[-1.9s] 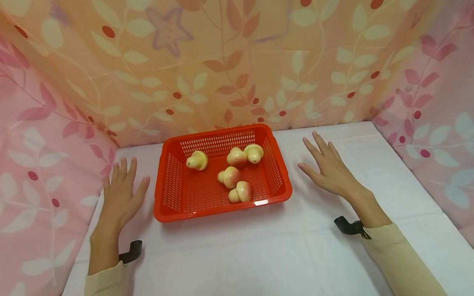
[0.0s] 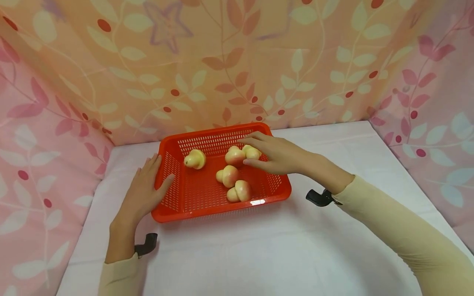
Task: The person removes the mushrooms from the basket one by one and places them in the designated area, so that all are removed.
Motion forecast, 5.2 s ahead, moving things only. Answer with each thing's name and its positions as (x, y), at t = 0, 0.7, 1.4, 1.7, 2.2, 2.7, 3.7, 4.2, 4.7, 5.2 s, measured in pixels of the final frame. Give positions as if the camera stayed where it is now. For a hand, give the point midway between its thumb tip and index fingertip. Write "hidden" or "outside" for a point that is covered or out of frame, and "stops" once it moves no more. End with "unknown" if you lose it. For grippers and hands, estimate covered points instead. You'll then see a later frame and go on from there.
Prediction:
yellow toy mushroom with pink cap: (195, 160) (195, 160) (195, 160) (192, 160) (190, 160) (190, 164) (191, 169) (191, 169) (193, 169) (196, 167)
right hand: (241, 154) (213, 153) (191, 154) (183, 154) (185, 155) (187, 165) (188, 168) (188, 168) (189, 168) (195, 166)

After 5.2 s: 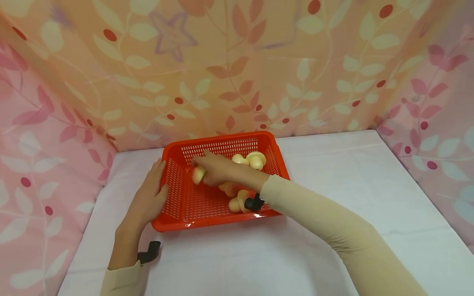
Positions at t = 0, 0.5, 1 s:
yellow toy mushroom with pink cap: (199, 174) (205, 174) (210, 174)
right hand: (198, 174) (205, 173) (209, 174)

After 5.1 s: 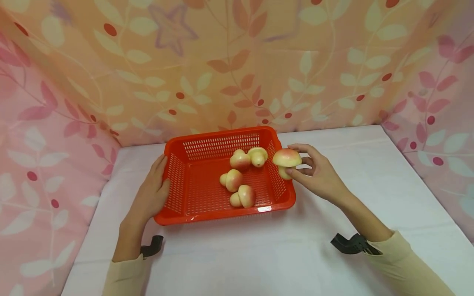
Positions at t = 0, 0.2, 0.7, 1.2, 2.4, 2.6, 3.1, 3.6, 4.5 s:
yellow toy mushroom with pink cap: (287, 162) (293, 162) (302, 163) (305, 168) (311, 173) (312, 173) (313, 174) (311, 174) (308, 178)
right hand: (286, 160) (292, 160) (301, 162) (303, 166) (311, 171) (312, 170) (314, 171) (313, 170) (317, 173)

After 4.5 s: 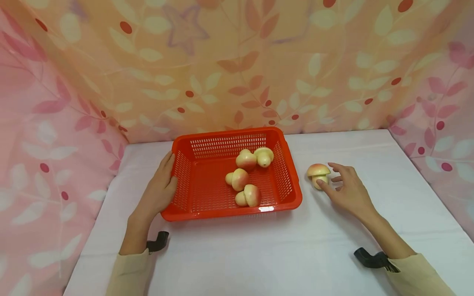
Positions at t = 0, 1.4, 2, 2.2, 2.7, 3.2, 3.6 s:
right hand: (323, 175) (301, 152) (283, 145) (278, 145) (267, 145) (256, 147) (255, 149)

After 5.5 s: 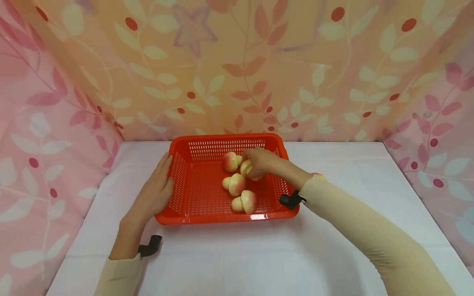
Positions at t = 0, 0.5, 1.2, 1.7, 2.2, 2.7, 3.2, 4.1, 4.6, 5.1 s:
yellow toy mushroom with pink cap: (248, 169) (247, 169) (252, 171) (256, 173) (258, 175) (266, 175) (277, 174) (304, 173) (318, 176) (328, 180)
right hand: (245, 170) (245, 169) (249, 170) (253, 172) (254, 173) (262, 174) (274, 173) (301, 174) (314, 176) (325, 181)

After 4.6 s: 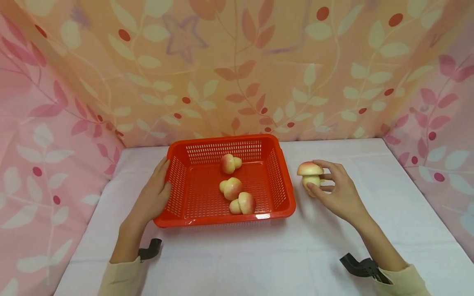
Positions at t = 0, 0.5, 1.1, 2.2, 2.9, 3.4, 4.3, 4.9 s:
yellow toy mushroom with pink cap: (310, 173) (321, 178) (334, 180) (337, 183) (334, 180) stops
right hand: (309, 175) (321, 179) (334, 181) (338, 182) (335, 180) (339, 179) (318, 166) (283, 163)

